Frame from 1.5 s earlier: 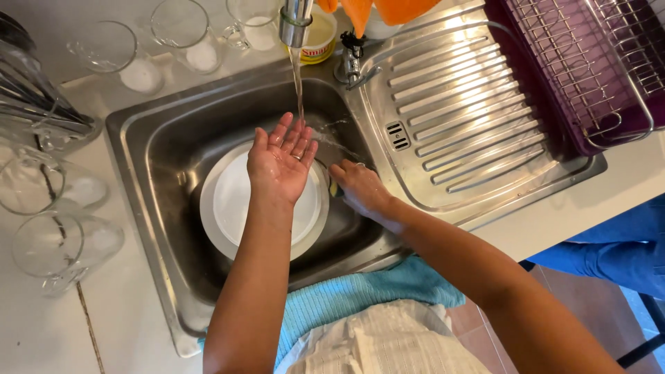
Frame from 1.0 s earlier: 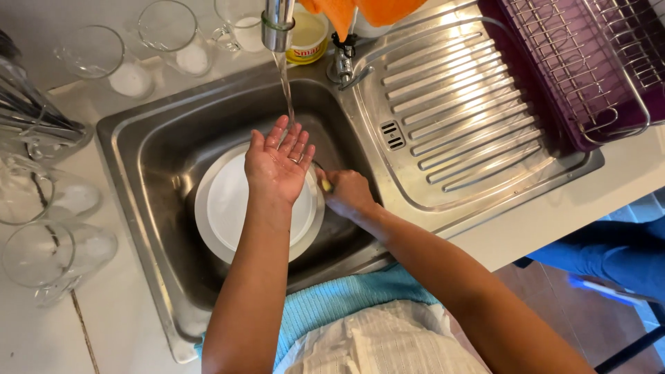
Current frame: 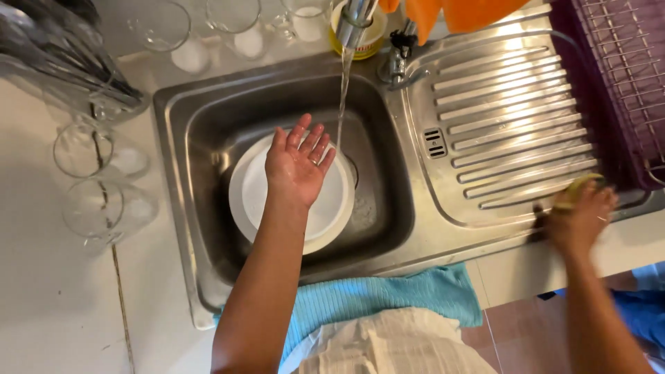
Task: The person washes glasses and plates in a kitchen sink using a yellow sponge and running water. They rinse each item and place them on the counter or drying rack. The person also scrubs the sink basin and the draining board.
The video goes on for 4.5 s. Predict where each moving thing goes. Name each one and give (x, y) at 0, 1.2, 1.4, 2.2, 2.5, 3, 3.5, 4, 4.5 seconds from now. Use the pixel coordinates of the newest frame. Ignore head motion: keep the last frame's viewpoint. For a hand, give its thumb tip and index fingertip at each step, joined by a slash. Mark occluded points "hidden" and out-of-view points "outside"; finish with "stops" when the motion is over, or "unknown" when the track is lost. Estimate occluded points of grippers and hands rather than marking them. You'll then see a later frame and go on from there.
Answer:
yellow sponge with green scouring side: (577, 193) (442, 124) (426, 116) (432, 175) (487, 232) (414, 220) (347, 136) (339, 124) (358, 131)
left hand: (279, 129)/(309, 119) (277, 127)/(304, 115) (291, 123)/(319, 111) (275, 133)/(307, 118) (282, 132)/(313, 119) (286, 132)/(319, 117) (306, 111)/(317, 108) (335, 136)/(336, 127) (276, 153)/(280, 143)
right hand: (562, 194)/(604, 180) (470, 69)/(487, 48) (421, 108)/(426, 94) (438, 206)/(427, 179) (523, 238)/(505, 224) (406, 267)/(400, 235) (378, 113)/(351, 118) (344, 90)/(327, 101) (365, 88)/(364, 120)

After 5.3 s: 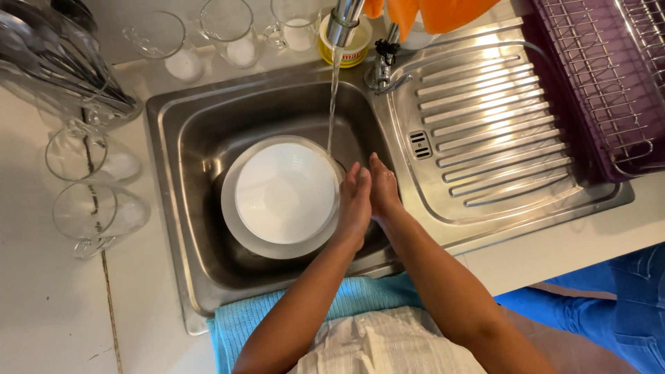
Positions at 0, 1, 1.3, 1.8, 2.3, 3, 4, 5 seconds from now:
yellow sponge with green scouring side: hidden (412, 164) (548, 64) (523, 8) (524, 31) (483, 125) (376, 115) (298, 206)
left hand: (363, 168)/(357, 166) (340, 131)/(354, 135) (299, 99)/(324, 101) (297, 88)/(324, 85) (301, 98)/(328, 98) (293, 106)/(323, 107) (283, 119)/(316, 120) (281, 216)/(285, 203)
right hand: (370, 158)/(363, 162) (430, 141)/(416, 143) (535, 77)/(553, 63) (501, 40)/(525, 10) (503, 55)/(513, 21) (469, 133)/(473, 110) (380, 134)/(378, 105) (409, 71)/(404, 72)

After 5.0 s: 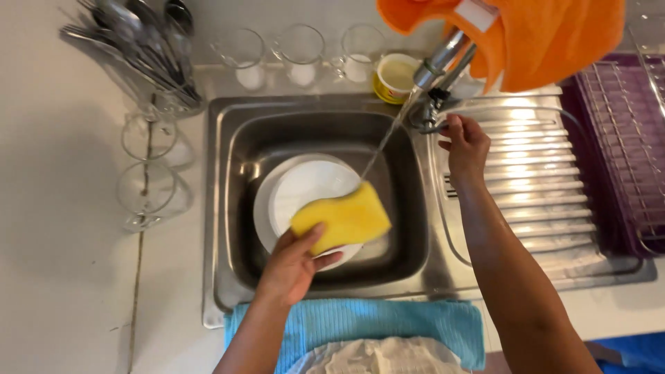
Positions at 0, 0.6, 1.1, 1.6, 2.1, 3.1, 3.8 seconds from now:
yellow sponge with green scouring side: (341, 219) (245, 214) (285, 149) (406, 67) (403, 68) (397, 70) (397, 70)
left hand: (321, 227)/(323, 215) (239, 223)/(232, 212) (286, 169)/(268, 152) (404, 72)/(398, 57) (379, 116)/(390, 84) (377, 139)/(388, 149) (316, 166)/(313, 161)
right hand: (455, 118)/(450, 117) (464, 151)/(458, 142) (404, 183)/(400, 180) (430, 200)/(424, 200) (426, 206)/(418, 206) (412, 159)/(412, 154) (370, 153)/(372, 155)

